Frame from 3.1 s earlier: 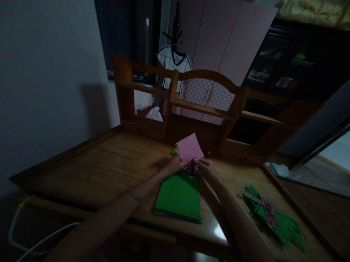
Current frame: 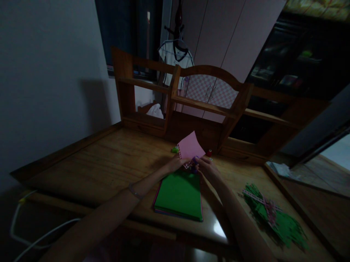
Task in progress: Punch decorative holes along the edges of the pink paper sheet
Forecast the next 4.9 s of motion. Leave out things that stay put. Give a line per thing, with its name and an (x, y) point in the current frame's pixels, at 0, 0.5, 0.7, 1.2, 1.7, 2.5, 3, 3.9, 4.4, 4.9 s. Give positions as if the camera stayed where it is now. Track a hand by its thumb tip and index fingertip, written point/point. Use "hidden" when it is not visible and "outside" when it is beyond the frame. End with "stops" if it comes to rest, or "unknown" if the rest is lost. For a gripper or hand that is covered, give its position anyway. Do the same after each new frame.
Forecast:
pink paper sheet: (191, 147) (191, 147) (191, 147) (191, 147) (191, 148) (191, 148) (193, 144) (188, 140) stops
left hand: (191, 159)/(194, 155) (191, 159)/(194, 155) (191, 160)/(194, 154) (191, 160)/(194, 156) (191, 160)/(194, 156) (194, 160)/(196, 156) (193, 154)/(193, 152) (190, 153)/(190, 154) (187, 152)/(187, 155) (188, 152)/(187, 157)
right hand: (197, 159)/(195, 160) (196, 160)/(195, 159) (196, 160)/(195, 158) (196, 160)/(195, 160) (196, 159)/(195, 161) (196, 160)/(196, 162) (197, 158)/(195, 158) (203, 153)/(200, 158) stops

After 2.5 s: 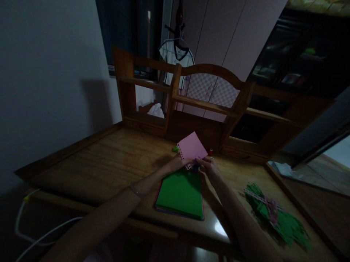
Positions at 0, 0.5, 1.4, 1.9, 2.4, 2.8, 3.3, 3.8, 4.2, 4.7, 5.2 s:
pink paper sheet: (192, 147) (194, 143) (189, 139) stops
left hand: (195, 160)/(197, 155) (194, 153)/(194, 151) (191, 152)/(191, 153) (188, 151)/(188, 154) (189, 151)/(188, 156) (192, 151)/(188, 155) (192, 153)/(188, 153) (192, 151)/(189, 153) (192, 151)/(189, 155) (192, 152)/(189, 154) (192, 151)/(189, 157)
right hand: (197, 159)/(197, 161) (198, 157)/(196, 157) (204, 152)/(201, 157) (204, 153)/(201, 157) (204, 153)/(202, 157) (203, 154)/(201, 158) (203, 153)/(201, 157) (203, 154)/(200, 158) (203, 154)/(199, 157) (199, 157)/(198, 155) (199, 156)/(198, 155)

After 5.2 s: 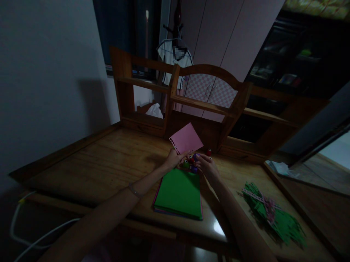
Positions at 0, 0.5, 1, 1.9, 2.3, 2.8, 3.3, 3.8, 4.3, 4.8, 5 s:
pink paper sheet: (186, 139) (187, 140) (188, 141) (189, 140) (193, 144) (191, 142) (192, 144) stops

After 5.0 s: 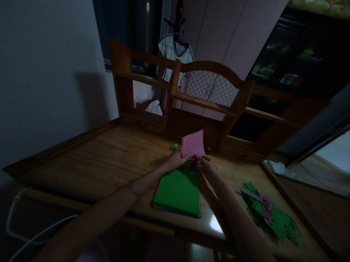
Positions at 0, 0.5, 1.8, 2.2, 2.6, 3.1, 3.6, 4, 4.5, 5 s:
pink paper sheet: (193, 143) (194, 144) (187, 137) (188, 137) (190, 138) (190, 138) (189, 138) (191, 139) (193, 137) (194, 136)
purple craft punch: (195, 158) (196, 158) (199, 154) (201, 154) (203, 152) stops
left hand: (192, 156)/(192, 153) (193, 156)/(194, 153) (188, 149)/(190, 148) (188, 148)/(189, 149) (186, 145)/(187, 155) (186, 146)/(184, 158) (180, 142)/(184, 154) (183, 144)/(185, 150) (185, 147)/(185, 148) (184, 145)/(183, 148)
right hand: (197, 155)/(196, 159) (197, 156)/(197, 159) (202, 152)/(199, 154) (204, 150)/(200, 154) (207, 150)/(204, 151) (208, 149)/(203, 151) (210, 149)/(205, 150) (211, 149)/(206, 150) stops

